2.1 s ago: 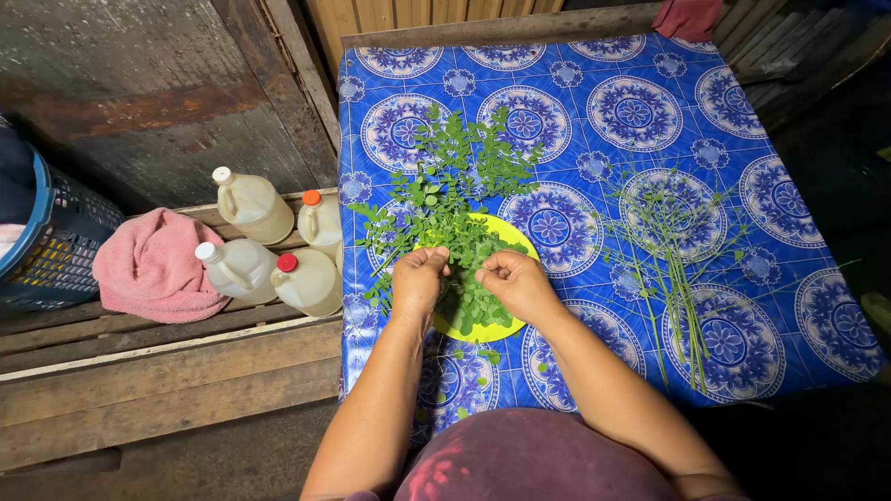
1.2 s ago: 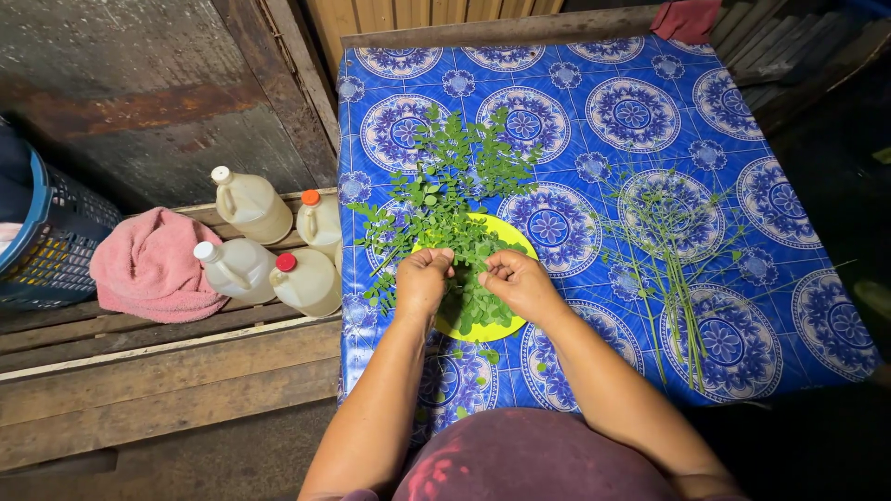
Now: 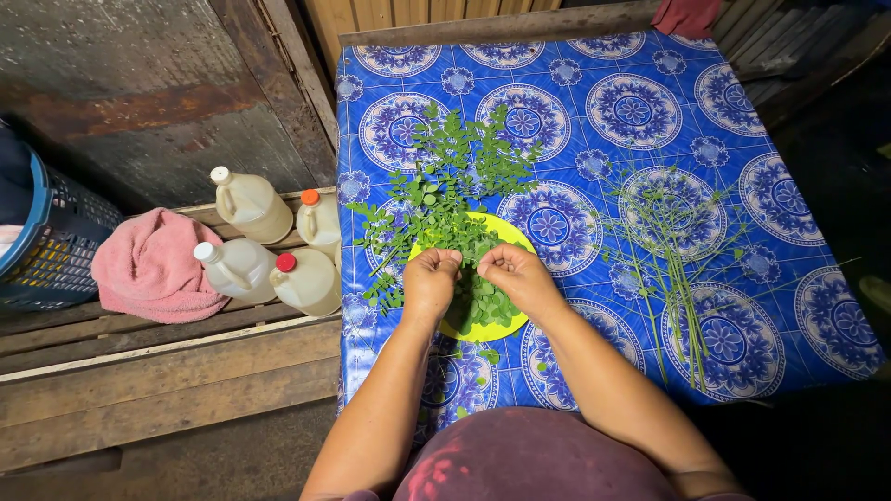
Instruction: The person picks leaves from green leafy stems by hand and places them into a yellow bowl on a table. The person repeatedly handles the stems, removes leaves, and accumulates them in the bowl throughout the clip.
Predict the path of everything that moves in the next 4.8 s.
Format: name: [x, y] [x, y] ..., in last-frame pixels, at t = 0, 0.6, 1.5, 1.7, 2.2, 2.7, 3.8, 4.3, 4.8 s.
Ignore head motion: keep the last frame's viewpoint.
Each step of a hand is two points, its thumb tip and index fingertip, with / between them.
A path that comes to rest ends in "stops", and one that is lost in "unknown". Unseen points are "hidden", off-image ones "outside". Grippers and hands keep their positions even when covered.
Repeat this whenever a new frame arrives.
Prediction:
leafy green moringa stem: [434, 241] [437, 242] [438, 241] [437, 240] [422, 240] [419, 246] [442, 248] [456, 255] [466, 262]
left hand: [457, 253]/[461, 262] [462, 256]/[467, 260] [467, 260]/[467, 262] [462, 254]/[463, 253] [410, 256]/[410, 247] [395, 266]/[395, 256] [432, 263]/[444, 269] [439, 253]/[441, 251] [447, 253]/[441, 266]
right hand: [482, 269]/[482, 269] [474, 279]/[474, 270] [476, 269]/[478, 270] [476, 265]/[473, 261] [460, 279]/[455, 270] [452, 271]/[446, 273] [487, 255]/[470, 266] [495, 289]/[456, 267] [523, 240]/[483, 232]

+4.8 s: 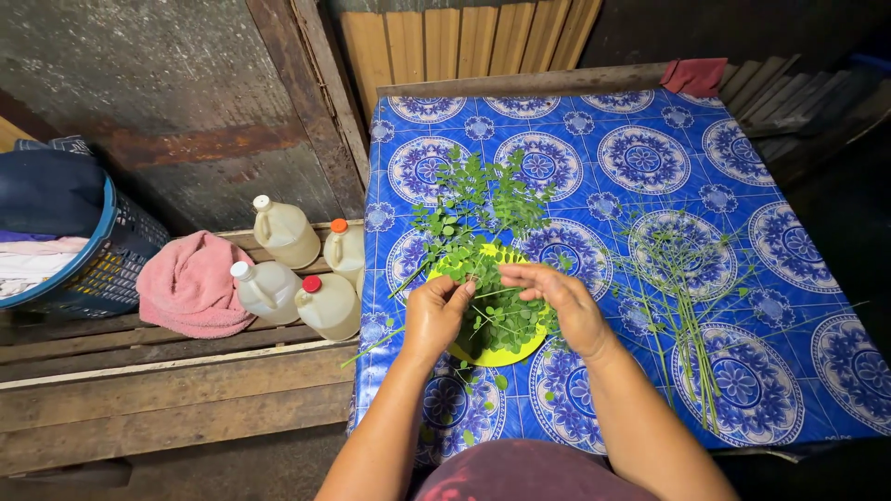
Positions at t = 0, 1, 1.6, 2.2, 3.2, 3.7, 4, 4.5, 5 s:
leafy green moringa stem: [490, 295] [489, 315] [495, 319] stops
right hand: [546, 275]/[508, 267] [514, 294]/[512, 293] [511, 296]/[505, 300] [510, 292]/[498, 290] [513, 287]/[501, 279] [511, 285]/[504, 281] [504, 286]/[499, 279] [512, 290]/[500, 292] [508, 295]/[502, 293]

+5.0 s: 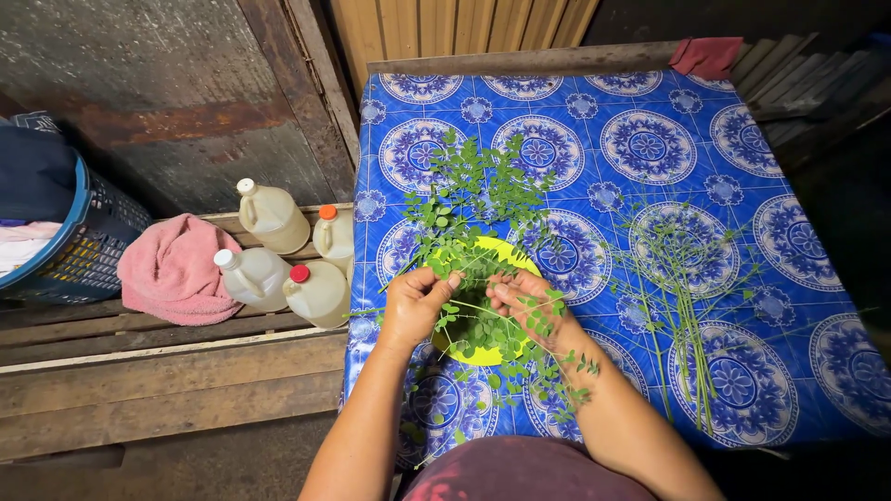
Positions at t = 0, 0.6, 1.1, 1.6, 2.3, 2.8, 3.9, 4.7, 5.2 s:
leafy green moringa stem: [491, 316] [493, 317] [493, 318] [494, 324] [490, 326] [493, 336] [484, 353] stops
left hand: [457, 279]/[446, 297] [462, 282]/[453, 297] [461, 281]/[457, 292] [468, 296]/[462, 306] [462, 294]/[445, 307] [466, 301]/[451, 306] [484, 323]/[470, 325] [479, 321]/[471, 321] [477, 318]/[470, 318]
right hand: [501, 289]/[495, 286] [491, 289]/[486, 286] [480, 295]/[480, 296] [493, 290]/[488, 280] [527, 304]/[511, 304] [565, 261]/[565, 230] [501, 276]/[488, 283] [513, 274]/[499, 279] [509, 282]/[500, 280]

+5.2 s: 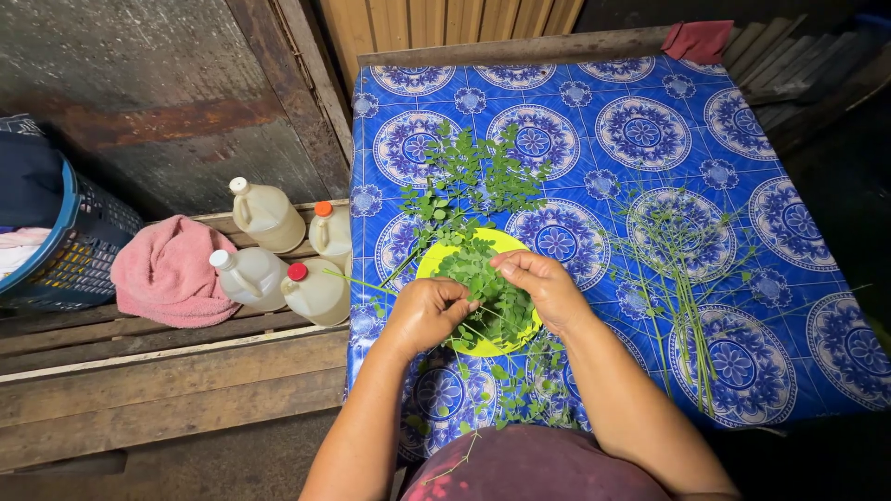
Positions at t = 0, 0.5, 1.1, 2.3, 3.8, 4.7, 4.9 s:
left hand: [474, 307]/[468, 307] [477, 308]/[469, 308] [476, 309]/[470, 307] [474, 300]/[467, 302] [472, 300]/[461, 306] [466, 295]/[459, 297] [457, 291]/[451, 296]
right hand: [505, 270]/[496, 268] [502, 267]/[489, 267] [498, 269]/[487, 266] [500, 276]/[488, 274] [493, 271]/[491, 274] [505, 266]/[497, 263] [500, 300]/[496, 297]

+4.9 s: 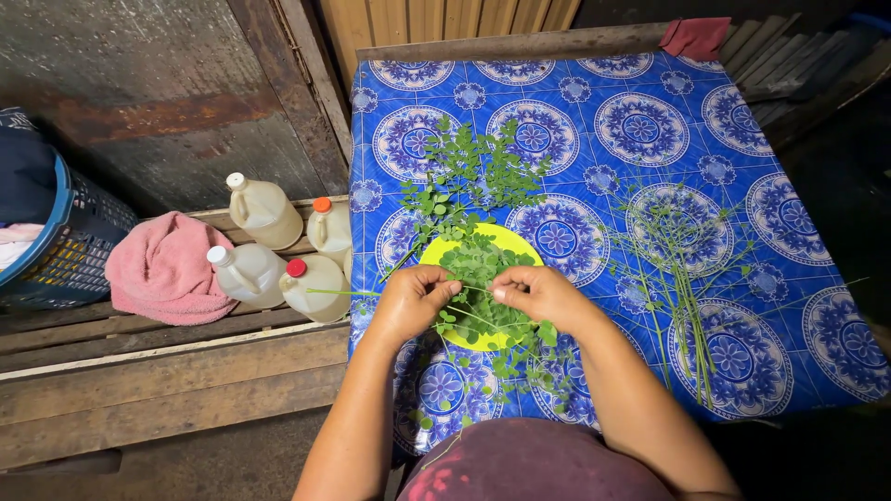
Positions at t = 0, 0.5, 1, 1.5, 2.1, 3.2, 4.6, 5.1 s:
left hand: [458, 288]/[452, 293] [448, 276]/[441, 255] [467, 311]/[466, 299] [478, 301]/[474, 294] [478, 301]/[473, 297] [467, 310]/[467, 309] stops
right hand: [500, 297]/[496, 294] [495, 298]/[494, 297] [497, 295]/[497, 299] [494, 298]/[493, 301] [495, 295]/[495, 290] [502, 272]/[494, 276] [494, 270]/[486, 275] [494, 271]/[485, 272]

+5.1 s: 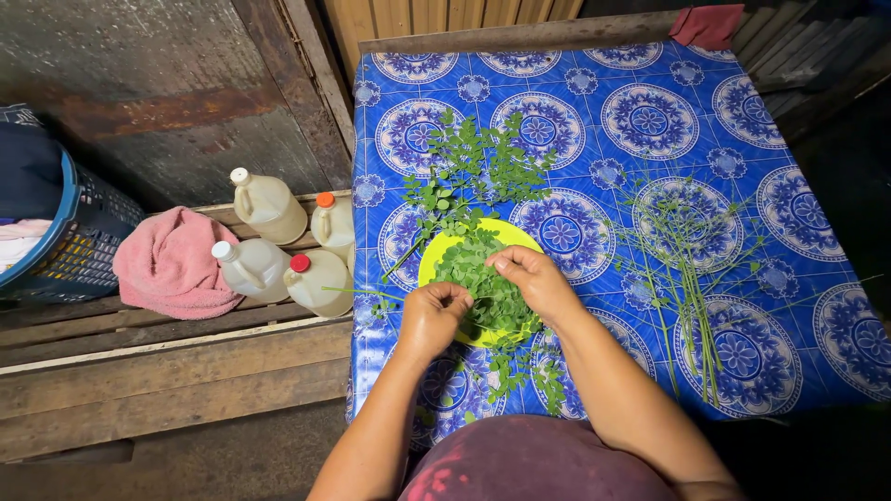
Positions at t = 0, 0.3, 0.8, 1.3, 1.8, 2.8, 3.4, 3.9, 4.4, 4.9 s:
leafy green moringa stem: [487, 327] [486, 325] [485, 325] [485, 326] [486, 323] [479, 319] [476, 306] stops
left hand: [468, 299]/[468, 299] [467, 294]/[468, 296] [469, 295]/[469, 296] [470, 295]/[470, 298] [469, 292]/[470, 295] [447, 274]/[451, 278] [445, 269]/[448, 277] [435, 264]/[439, 273] [443, 267]/[446, 275] [448, 270]/[451, 277]
right hand: [497, 263]/[488, 265] [491, 275]/[486, 271] [489, 271]/[488, 269] [489, 273]/[488, 273] [485, 289]/[477, 280] [494, 278]/[495, 276] [486, 287]/[484, 288] [491, 288]/[489, 284] [486, 280]/[486, 284] [487, 275]/[487, 282]

